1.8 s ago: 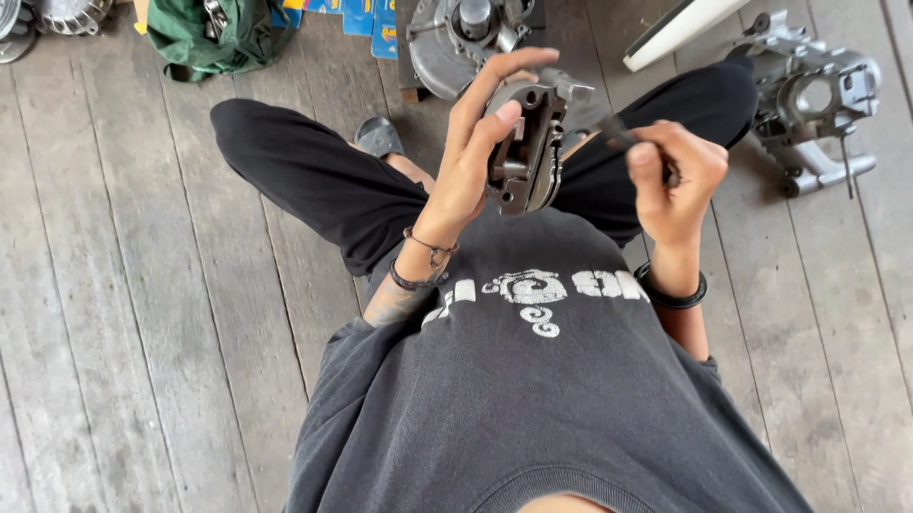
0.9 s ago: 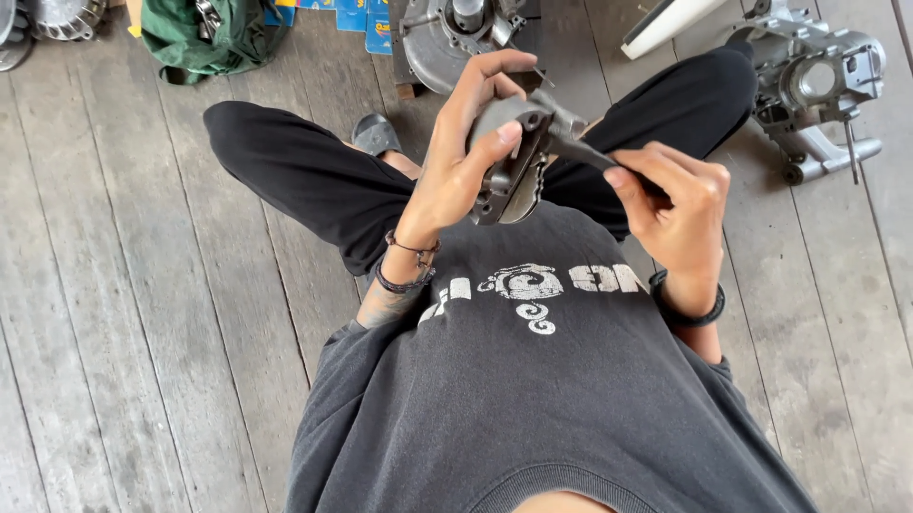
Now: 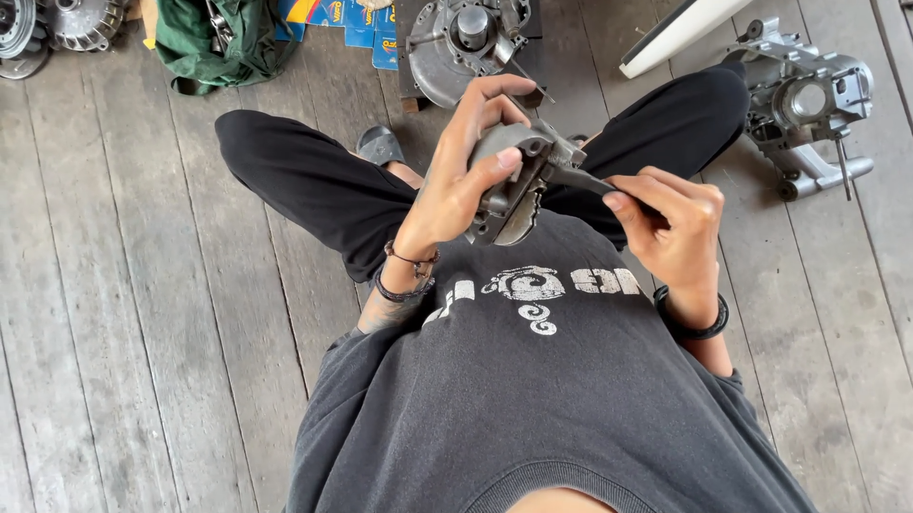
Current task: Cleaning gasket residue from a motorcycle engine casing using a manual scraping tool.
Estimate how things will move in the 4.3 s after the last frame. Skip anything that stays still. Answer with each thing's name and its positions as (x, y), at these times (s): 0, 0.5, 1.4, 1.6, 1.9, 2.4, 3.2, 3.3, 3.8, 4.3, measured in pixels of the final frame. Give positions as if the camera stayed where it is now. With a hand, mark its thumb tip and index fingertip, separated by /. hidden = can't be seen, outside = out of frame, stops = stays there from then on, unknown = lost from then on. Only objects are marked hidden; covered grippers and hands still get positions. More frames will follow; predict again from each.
small grey metal engine housing: (511, 178) (506, 182) (484, 170) (481, 174) (493, 173) (502, 175) (490, 147) (483, 141) (469, 123) (463, 121)
dark-handled wire brush: (606, 190) (609, 183) (608, 185) (602, 165) (601, 162) (593, 172) (537, 205) (524, 216) (504, 176) (492, 204)
left hand: (516, 147)/(532, 89) (503, 149)/(523, 95) (458, 129)/(502, 91) (462, 131)/(521, 114) (472, 134)/(503, 117) (487, 149)/(500, 118) (456, 135)/(463, 92) (449, 129)/(451, 80) (423, 114)/(429, 67) (416, 105)/(409, 53)
right hand: (608, 192)/(608, 188) (607, 190)/(607, 185) (609, 193)/(595, 189) (603, 174)/(593, 171) (605, 171)/(604, 161) (597, 176)/(597, 172) (548, 216)/(542, 234) (531, 227)/(542, 243) (507, 194)/(498, 217) (498, 211)/(503, 228)

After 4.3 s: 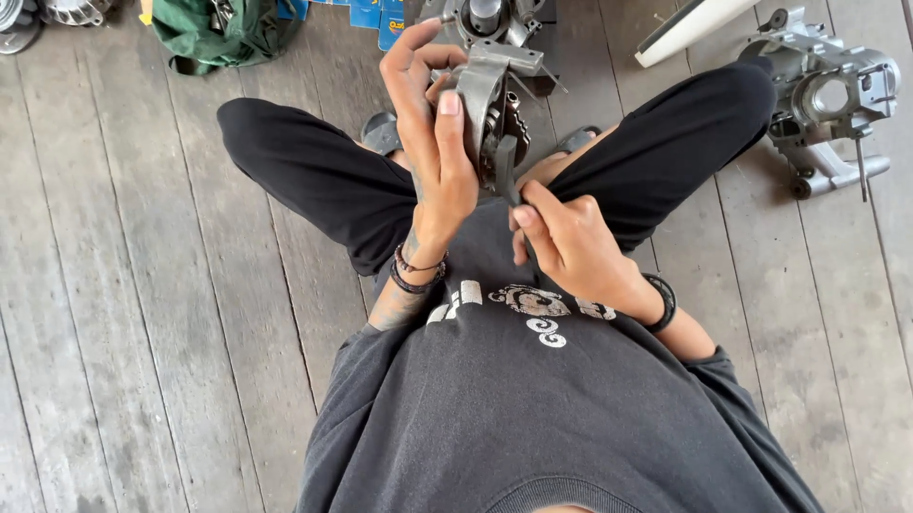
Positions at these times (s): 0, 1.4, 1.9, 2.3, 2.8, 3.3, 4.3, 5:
small grey metal engine housing: (491, 111) (485, 136) (489, 137) (495, 146) (506, 148) (501, 156) (488, 155) (446, 120)
dark-handled wire brush: (515, 200) (538, 184) (546, 171) (569, 163) (612, 139) (580, 181) (611, 144) (600, 176)
left hand: (441, 92)/(435, 35) (463, 131)/(459, 54) (476, 142)/(458, 52) (496, 162)/(470, 61) (543, 162)/(482, 47) (542, 174)/(481, 62) (523, 161)/(458, 75) (415, 69)/(458, 38)
right hand: (522, 208)/(525, 225) (548, 191)/(547, 200) (557, 184)/(559, 189) (569, 170)/(572, 179) (589, 137)/(581, 124) (573, 176)/(570, 166) (595, 145)/(595, 121) (599, 172)/(587, 164)

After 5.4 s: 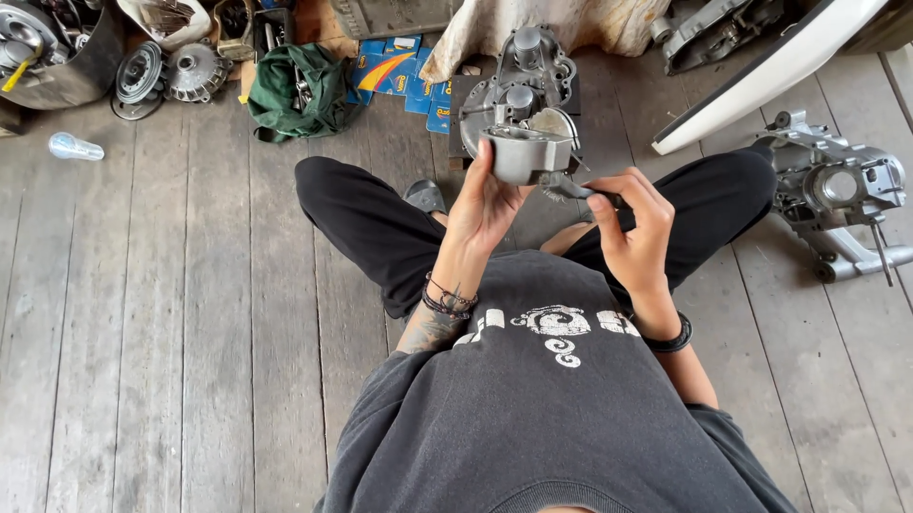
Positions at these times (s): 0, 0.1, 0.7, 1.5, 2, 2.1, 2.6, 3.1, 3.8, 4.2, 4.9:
small grey metal engine housing: (531, 150) (530, 150) (551, 144) (544, 148) (542, 148) (541, 143) (539, 145) (513, 116) (501, 81) (495, 82) (475, 80)
dark-handled wire brush: (599, 197) (591, 201) (612, 183) (601, 196) (604, 198) (621, 184) (615, 190) (566, 131) (542, 98) (533, 110) (554, 76)
left hand: (485, 138)/(513, 130) (489, 147)/(505, 142) (502, 153)/(531, 151) (513, 165)/(520, 142) (502, 170)/(522, 125) (503, 172)/(521, 122) (509, 175)/(519, 120) (503, 105)/(489, 120) (482, 49)/(505, 61) (475, 55)/(501, 63) (474, 53)/(475, 71)
right hand: (590, 196)/(582, 185) (575, 201)/(575, 190) (598, 191)/(607, 184) (589, 198)/(599, 191) (591, 201)/(602, 191) (605, 193)/(615, 183) (604, 191)/(610, 182) (558, 113)/(549, 120) (536, 99)/(540, 101) (528, 106)/(530, 106) (546, 78)/(543, 76)

